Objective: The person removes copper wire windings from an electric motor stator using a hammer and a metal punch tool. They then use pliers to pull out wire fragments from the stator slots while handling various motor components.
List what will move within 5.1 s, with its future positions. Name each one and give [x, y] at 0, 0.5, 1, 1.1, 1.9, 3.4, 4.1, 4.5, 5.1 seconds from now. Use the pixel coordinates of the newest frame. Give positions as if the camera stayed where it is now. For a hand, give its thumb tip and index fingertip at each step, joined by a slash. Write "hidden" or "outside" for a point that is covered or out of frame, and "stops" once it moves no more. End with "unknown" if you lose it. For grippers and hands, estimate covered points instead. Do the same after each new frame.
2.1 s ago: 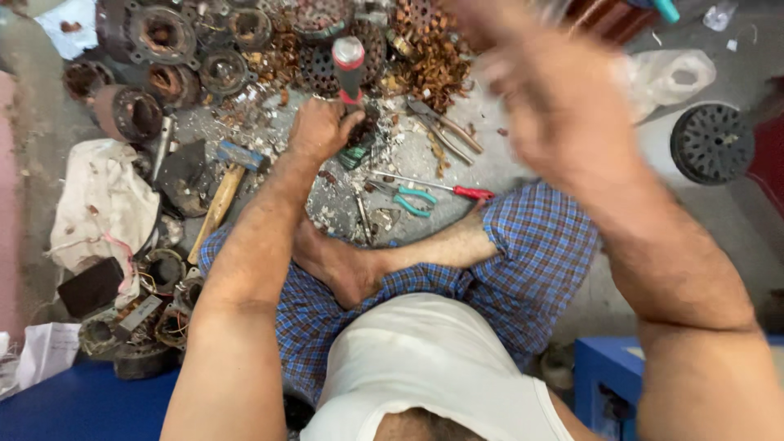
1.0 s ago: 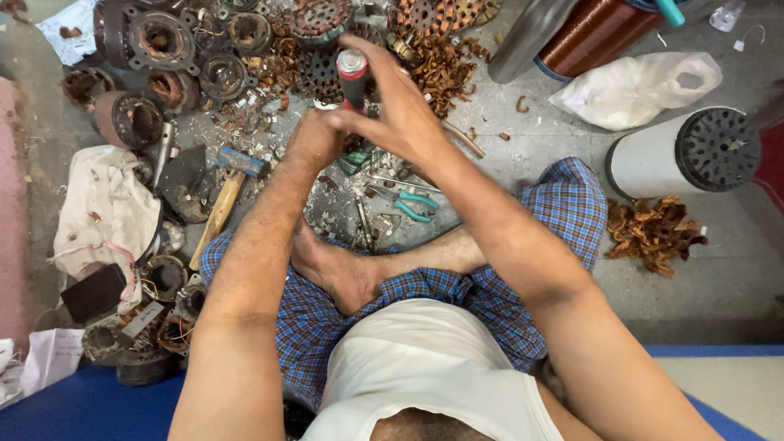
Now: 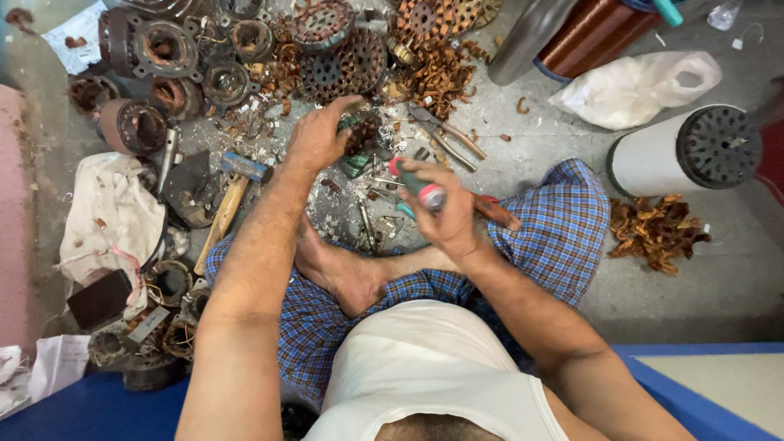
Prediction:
hammer with brown wooden handle: [479, 203] [479, 203] [479, 203] [479, 203] hidden [402, 60] [407, 75] [442, 166] [465, 178]
chisel with red and dark green handle: [403, 172] [398, 167] [406, 136] [405, 126] [356, 104] [336, 106] [346, 113] [331, 97] [383, 118]
round slotted stator with copper windings: [355, 130] [346, 129] [349, 135] [349, 135] [346, 138] [342, 151] [350, 151] stops
left hand: [351, 134]/[359, 98] [336, 131]/[340, 113] [332, 141]/[340, 118] [333, 140]/[340, 118] [347, 134]/[347, 124] [351, 134]/[331, 131] [355, 139]/[346, 126] [350, 128]/[342, 115] [357, 147]/[357, 126]
right hand: [399, 195]/[416, 175] [395, 176]/[410, 157] [408, 144]/[427, 119] [408, 134]/[431, 106] [340, 107]/[357, 74] [470, 104]/[452, 73] [425, 108]/[415, 49] [449, 179]/[440, 155] [368, 125]/[381, 96]

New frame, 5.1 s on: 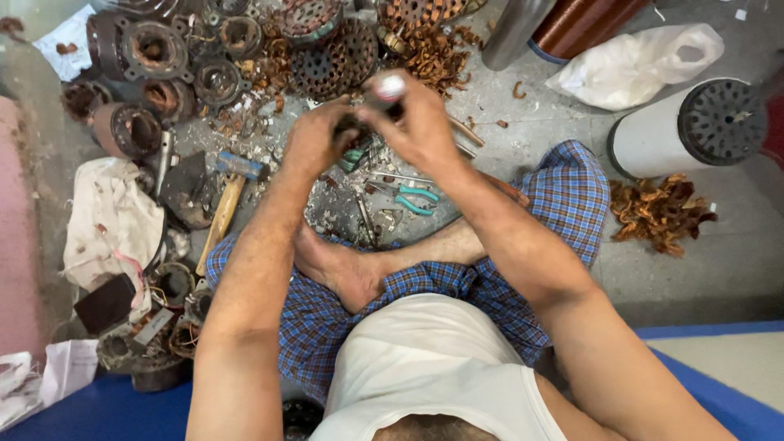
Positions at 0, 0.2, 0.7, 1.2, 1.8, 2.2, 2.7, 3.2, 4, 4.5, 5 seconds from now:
chisel with red and dark green handle: [380, 100] [450, 92] [455, 115] [449, 93] stops
round slotted stator with copper windings: [349, 130] [356, 134] [358, 128] [356, 122] [352, 124] [365, 132] [357, 108] [334, 97] [342, 95] [346, 98] [339, 97]
teal-handled long-nose pliers: [405, 196] [405, 196] [405, 196] [395, 183] [378, 162] [337, 74] outside [113, 78] [146, 79] [75, 77] [194, 73]
left hand: [355, 132]/[354, 110] [348, 136]/[348, 117] [346, 124]/[338, 110] [346, 123]/[335, 110] [345, 130]/[329, 121] [338, 136]/[344, 138] [340, 113]/[338, 104] [328, 102]/[309, 94] [338, 104]/[313, 93] [348, 108]/[320, 90] [344, 106]/[307, 99]
right hand: [364, 108]/[376, 77] [448, 96]/[459, 78] [465, 130]/[472, 119] [423, 204]/[422, 179] [411, 176]/[430, 182] [380, 121]/[384, 131] [387, 116]/[394, 119] [405, 148]/[420, 146] [402, 151]/[423, 154] [384, 159]/[407, 163] [417, 133]/[429, 144]

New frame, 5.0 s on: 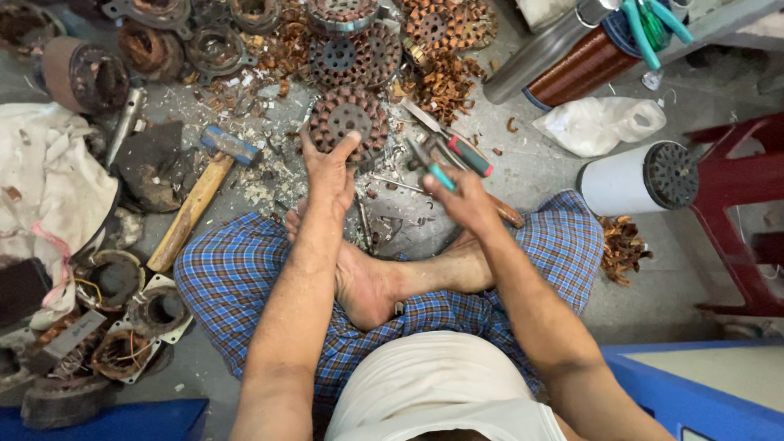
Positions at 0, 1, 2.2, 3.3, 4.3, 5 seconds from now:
teal-handled long-nose pliers: [434, 169] [414, 185] [441, 158] [435, 178] [425, 178] [446, 172]
left hand: [359, 139]/[308, 119] [357, 137]/[314, 117] [345, 128]/[310, 117] [370, 141]/[326, 109] [358, 141]/[315, 103] [362, 140]/[328, 111]
right hand: [426, 178]/[430, 188] [400, 194]/[408, 203] [434, 173]/[439, 179] [423, 188]/[427, 193] [417, 192]/[426, 199] [431, 185]/[440, 193]

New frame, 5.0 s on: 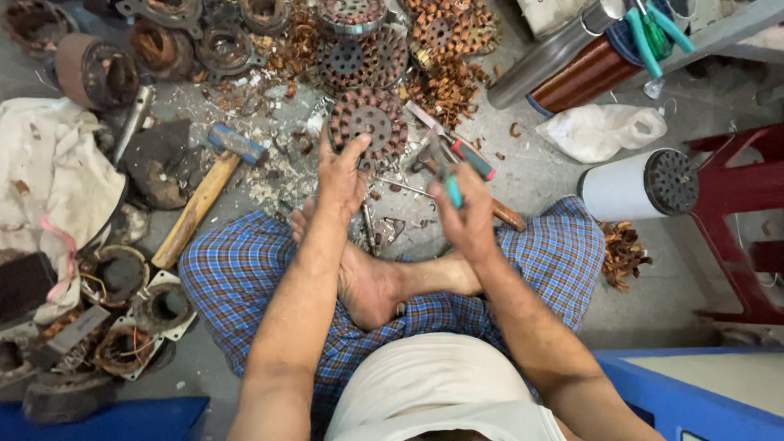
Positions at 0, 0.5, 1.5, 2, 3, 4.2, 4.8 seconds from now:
round slotted stator with copper windings: [368, 127] [361, 129] [362, 127] [358, 127] [349, 128] [350, 123] [375, 121]
teal-handled long-nose pliers: [448, 179] [453, 167] [426, 189] [418, 193] [470, 125] [427, 185] [439, 182]
left hand: [366, 147]/[332, 117] [365, 146]/[325, 113] [372, 153]/[333, 113] [365, 149]/[324, 118] [350, 138]/[308, 127] [364, 138]/[307, 126] [383, 138]/[341, 111]
right hand: [434, 192]/[442, 200] [445, 179]/[446, 182] [414, 199]/[427, 206] [409, 205]/[421, 210] [458, 142]/[460, 141] [422, 199]/[429, 194] [432, 193]/[441, 199]

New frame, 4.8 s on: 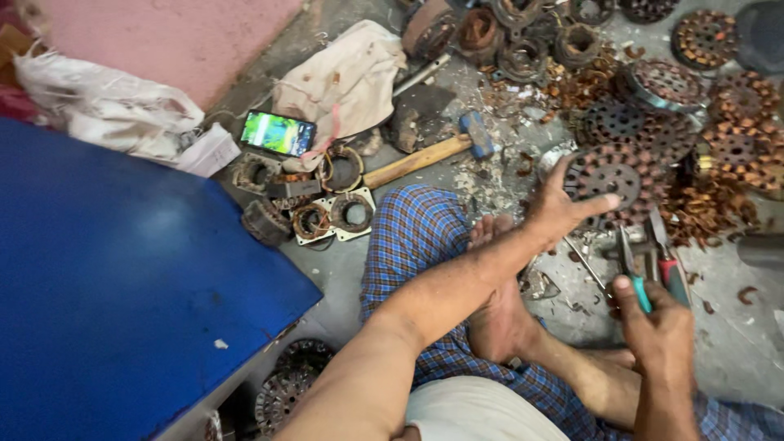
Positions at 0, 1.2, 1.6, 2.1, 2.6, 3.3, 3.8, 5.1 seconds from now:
round slotted stator with copper windings: [615, 185] [596, 174] [630, 176] [592, 177] [598, 184] [585, 176] [592, 178] [587, 174]
teal-handled long-nose pliers: [633, 277] [674, 255] [648, 290] [615, 268] [608, 264] [635, 270] [621, 266] [642, 273]
left hand: [615, 204]/[585, 158] [600, 193]/[566, 145] [610, 194]/[575, 176] [594, 189]/[570, 160] [597, 193]/[574, 165] [587, 195]/[546, 153] [591, 200]/[562, 157] [585, 193]/[562, 158]
right hand: [620, 281]/[619, 293] [655, 259]/[651, 265] [625, 285]/[625, 295] [601, 273]/[604, 283] [597, 265]/[592, 279] [620, 273]/[615, 275] [604, 272]/[610, 281] [624, 280]/[618, 287]

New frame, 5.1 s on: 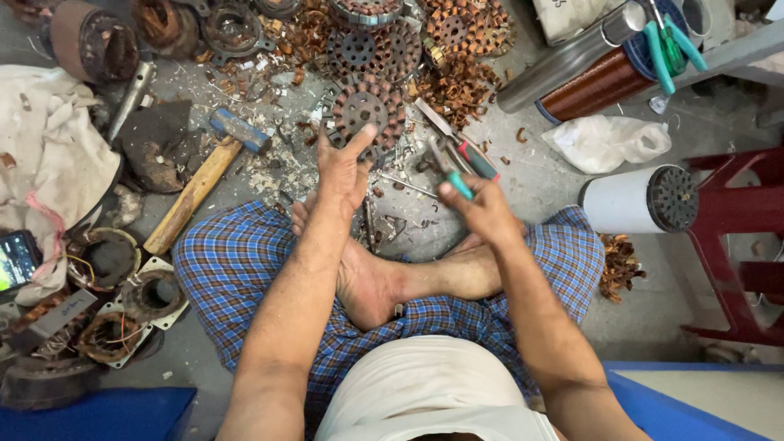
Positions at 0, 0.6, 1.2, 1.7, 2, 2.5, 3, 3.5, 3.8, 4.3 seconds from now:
teal-handled long-nose pliers: [452, 176] [429, 186] [510, 122] [436, 180] [433, 184] [498, 139] [446, 173] [427, 185] [424, 186] [471, 173]
left hand: [370, 136]/[338, 110] [379, 135]/[348, 107] [374, 133]/[326, 110] [373, 133]/[335, 106] [379, 136]/[349, 107] [363, 123]/[326, 108] [369, 128]/[323, 108] [375, 136]/[335, 106] [374, 136]/[339, 107] [370, 130]/[320, 110]
right hand: [442, 191]/[444, 197] [421, 196]/[425, 208] [483, 134]/[482, 145] [426, 194]/[433, 196] [423, 196]/[434, 203] [475, 148]/[470, 151] [439, 184]/[438, 190] [422, 197]/[431, 198] [414, 196]/[423, 206] [453, 178]/[458, 186]

